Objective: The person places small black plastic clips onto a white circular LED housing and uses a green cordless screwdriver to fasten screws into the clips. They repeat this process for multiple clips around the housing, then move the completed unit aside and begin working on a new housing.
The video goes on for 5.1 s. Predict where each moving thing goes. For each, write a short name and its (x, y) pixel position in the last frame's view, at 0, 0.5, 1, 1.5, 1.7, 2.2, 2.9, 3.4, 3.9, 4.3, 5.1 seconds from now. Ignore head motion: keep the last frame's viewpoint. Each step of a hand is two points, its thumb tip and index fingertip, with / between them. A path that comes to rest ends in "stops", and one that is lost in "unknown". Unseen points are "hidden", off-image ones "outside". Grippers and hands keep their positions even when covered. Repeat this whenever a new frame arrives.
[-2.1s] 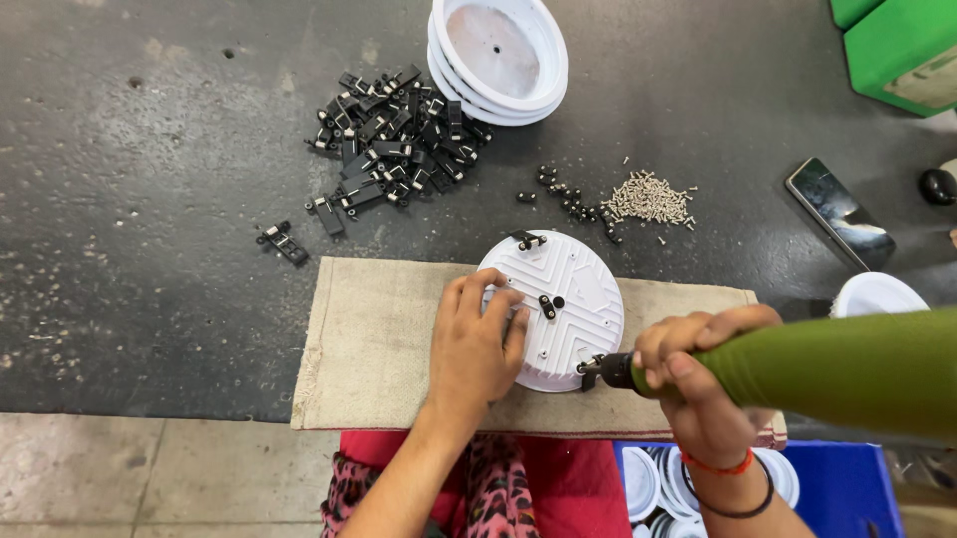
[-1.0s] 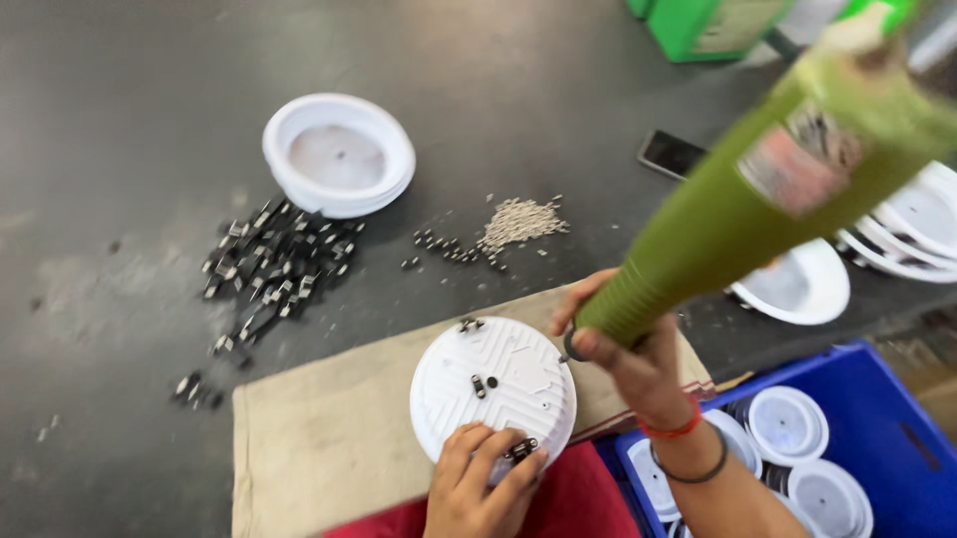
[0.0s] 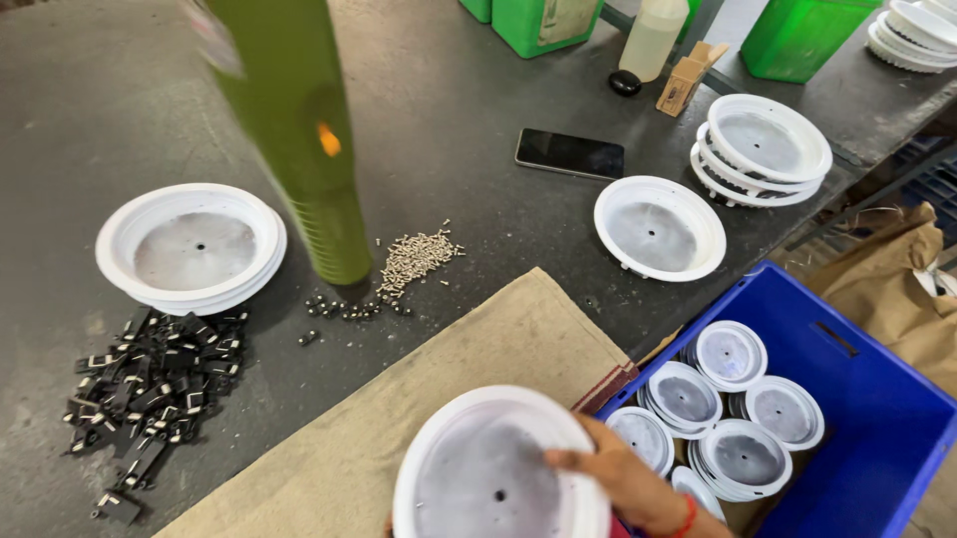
green electric screwdriver: (292, 112) (292, 112) (292, 112) (292, 112) (292, 112) (292, 112) (292, 112) (602, 94) (572, 224) (591, 242) (586, 245)
white round LED housing: (501, 481) (844, 96) (785, 118) (773, 121) (773, 121) (773, 121) (773, 121) (773, 121) hidden hidden hidden
white round LED housing: (190, 242) (190, 242) (190, 242) (190, 242) (190, 242) (197, 241) (185, 302) (432, 424) (426, 440) stops
small black oval clamp: (309, 338) (309, 338) (309, 338) (309, 338) (309, 338) (309, 338) (309, 338) (309, 338) (309, 338) (334, 331) (329, 342)
left hand: (475, 496)/(472, 461) (345, 462)/(357, 436) (325, 472)/(340, 446) (326, 483)/(337, 463) (329, 463)/(328, 446) (215, 296)/(209, 271) (159, 254)/(169, 227) (497, 355)/(480, 349) (436, 434)/(377, 397) (360, 333)/(342, 313) (347, 340)/(343, 325)
right hand: (557, 450)/(539, 420) (871, 107)/(871, 91) (855, 96)/(853, 125) (882, 119)/(844, 135) (817, 165)/(800, 172) (550, 302)/(543, 303) (544, 286)/(537, 294) (515, 220)/(511, 170) (444, 327)/(456, 300) (451, 341)/(460, 314) (441, 351)/(451, 323)

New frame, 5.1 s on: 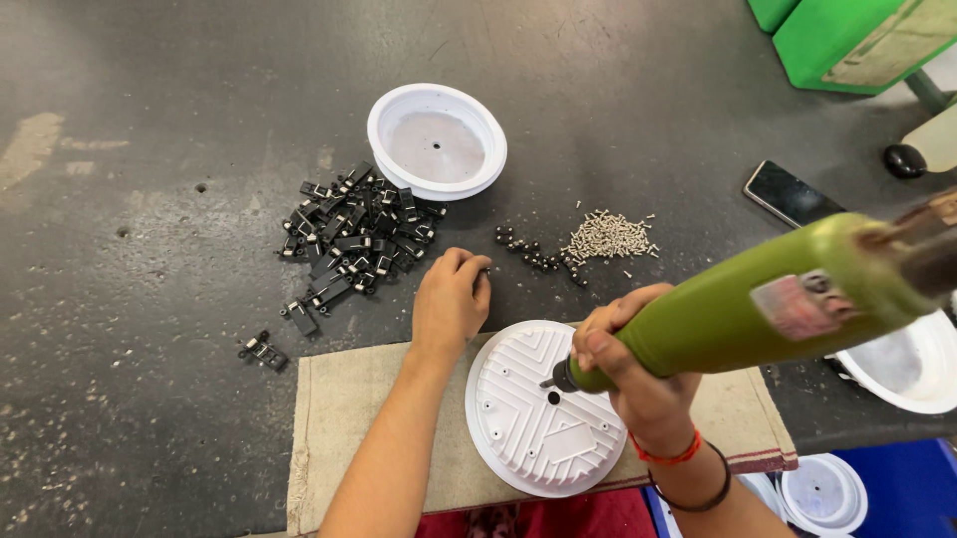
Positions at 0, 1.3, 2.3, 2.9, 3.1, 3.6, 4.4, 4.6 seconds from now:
green electric screwdriver: (755, 306) (785, 285) (774, 282) (770, 278) (768, 287) (767, 292) (766, 300) (763, 300)
small black oval clamp: (487, 271) (555, 382) (549, 383) stops
left hand: (482, 274)/(485, 260) (528, 387)/(539, 369) (529, 396)/(544, 377) (530, 394)/(545, 378) (531, 394)/(545, 380) (532, 397)/(547, 382) (503, 369)/(495, 339) (503, 369)/(495, 340)
right hand: (599, 335)/(625, 315) (613, 311)/(641, 296) (607, 315)/(637, 293) (612, 314)/(641, 293) (609, 318)/(638, 300) (609, 322)/(640, 303) (637, 317)/(661, 303) (621, 319)/(648, 305)

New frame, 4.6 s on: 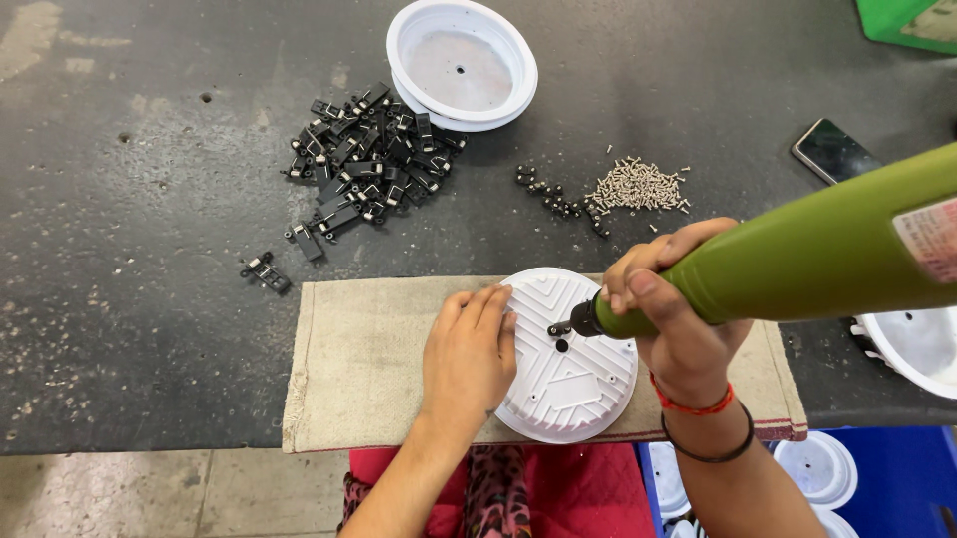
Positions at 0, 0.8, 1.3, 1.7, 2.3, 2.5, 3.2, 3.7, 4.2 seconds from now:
green electric screwdriver: (808, 257) (791, 267) (781, 228) (870, 241) (847, 312) (847, 327) (835, 332) (849, 323) (837, 320)
white round LED housing: (558, 354) (558, 354) (558, 354) (547, 335) (537, 319) stops
left hand: (510, 318)/(504, 288) (506, 328)/(507, 291) (526, 332)/(510, 298) (526, 273)/(540, 240) (604, 368)/(564, 298) (602, 371)/(565, 301) (598, 364)/(572, 302) (607, 368)/(573, 309) (607, 372)/(575, 316)
right hand: (642, 272)/(673, 260) (661, 279)/(682, 268) (620, 276)/(651, 254) (784, 253)/(800, 244) (676, 321)/(707, 300) (668, 327)/(703, 304) (647, 349)/(680, 323) (690, 323)/(722, 301) (671, 333)/(701, 308)

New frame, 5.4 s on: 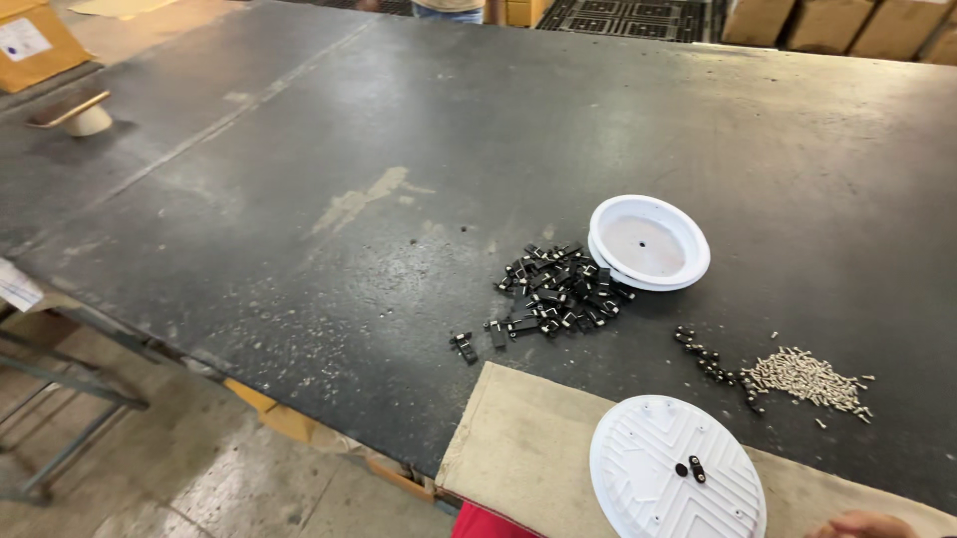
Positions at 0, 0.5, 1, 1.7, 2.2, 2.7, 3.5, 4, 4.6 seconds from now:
black spring clip: (464, 347) (464, 347) (464, 347) (464, 347) (452, 339) outside outside outside outside
right hand: (823, 480)/(823, 474) (759, 491)/(764, 486) (750, 512)/(749, 510) outside/(762, 536) (707, 536)/(725, 523) outside/(689, 523) outside outside outside

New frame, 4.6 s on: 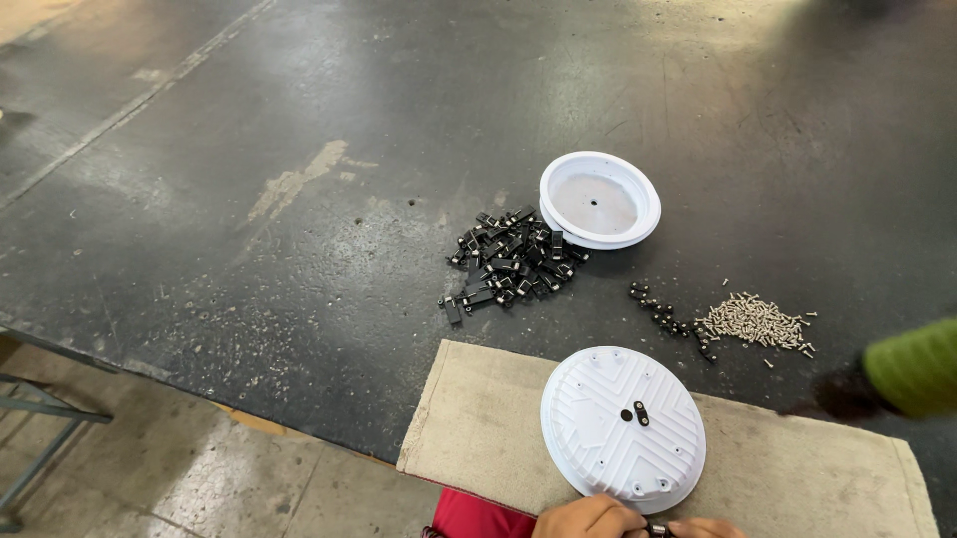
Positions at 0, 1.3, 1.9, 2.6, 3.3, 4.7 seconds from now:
black spring clip: (656, 529) hidden (635, 506) (648, 512) (643, 508) hidden
right hand: (657, 518)/(657, 501) outside (614, 526)/outside outside/(637, 531) outside/(631, 514) (676, 481)/(662, 474)

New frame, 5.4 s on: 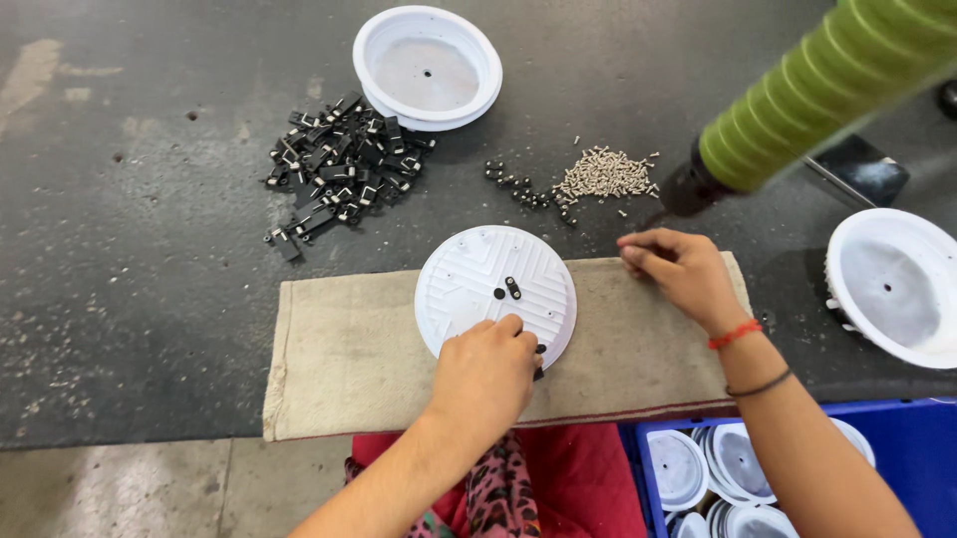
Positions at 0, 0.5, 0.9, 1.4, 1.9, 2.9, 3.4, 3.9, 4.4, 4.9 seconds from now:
green electric screwdriver: (815, 90) (815, 90) (815, 90) (815, 90) (815, 90) (815, 90) (815, 90) (800, 45) (816, 297) (815, 303)
black spring clip: (538, 362) (541, 365) (544, 365) (544, 362) (545, 359) (553, 357) (556, 354) (558, 351) hidden hidden
small silver screw: hidden hidden hidden hidden (628, 223) (556, 351) hidden hidden hidden hidden
left hand: (535, 364)/(521, 362) (531, 368)/(523, 368) (523, 370)/(523, 369) (524, 372)/(523, 372) (534, 370)/(525, 371) (545, 365)/(534, 367) (541, 358)/(539, 363) (550, 358)/(540, 362) (547, 363)/(547, 368) (549, 361)/(547, 367)
right hand: (630, 253)/(621, 246) (593, 218)/(585, 205) (632, 218)/(628, 210) (628, 232)/(625, 224) (632, 229)/(626, 218) (581, 356)/(569, 345) (571, 350)/(565, 342) (770, 77)/(791, 37) (700, 286)/(738, 263) (696, 295)/(734, 261)

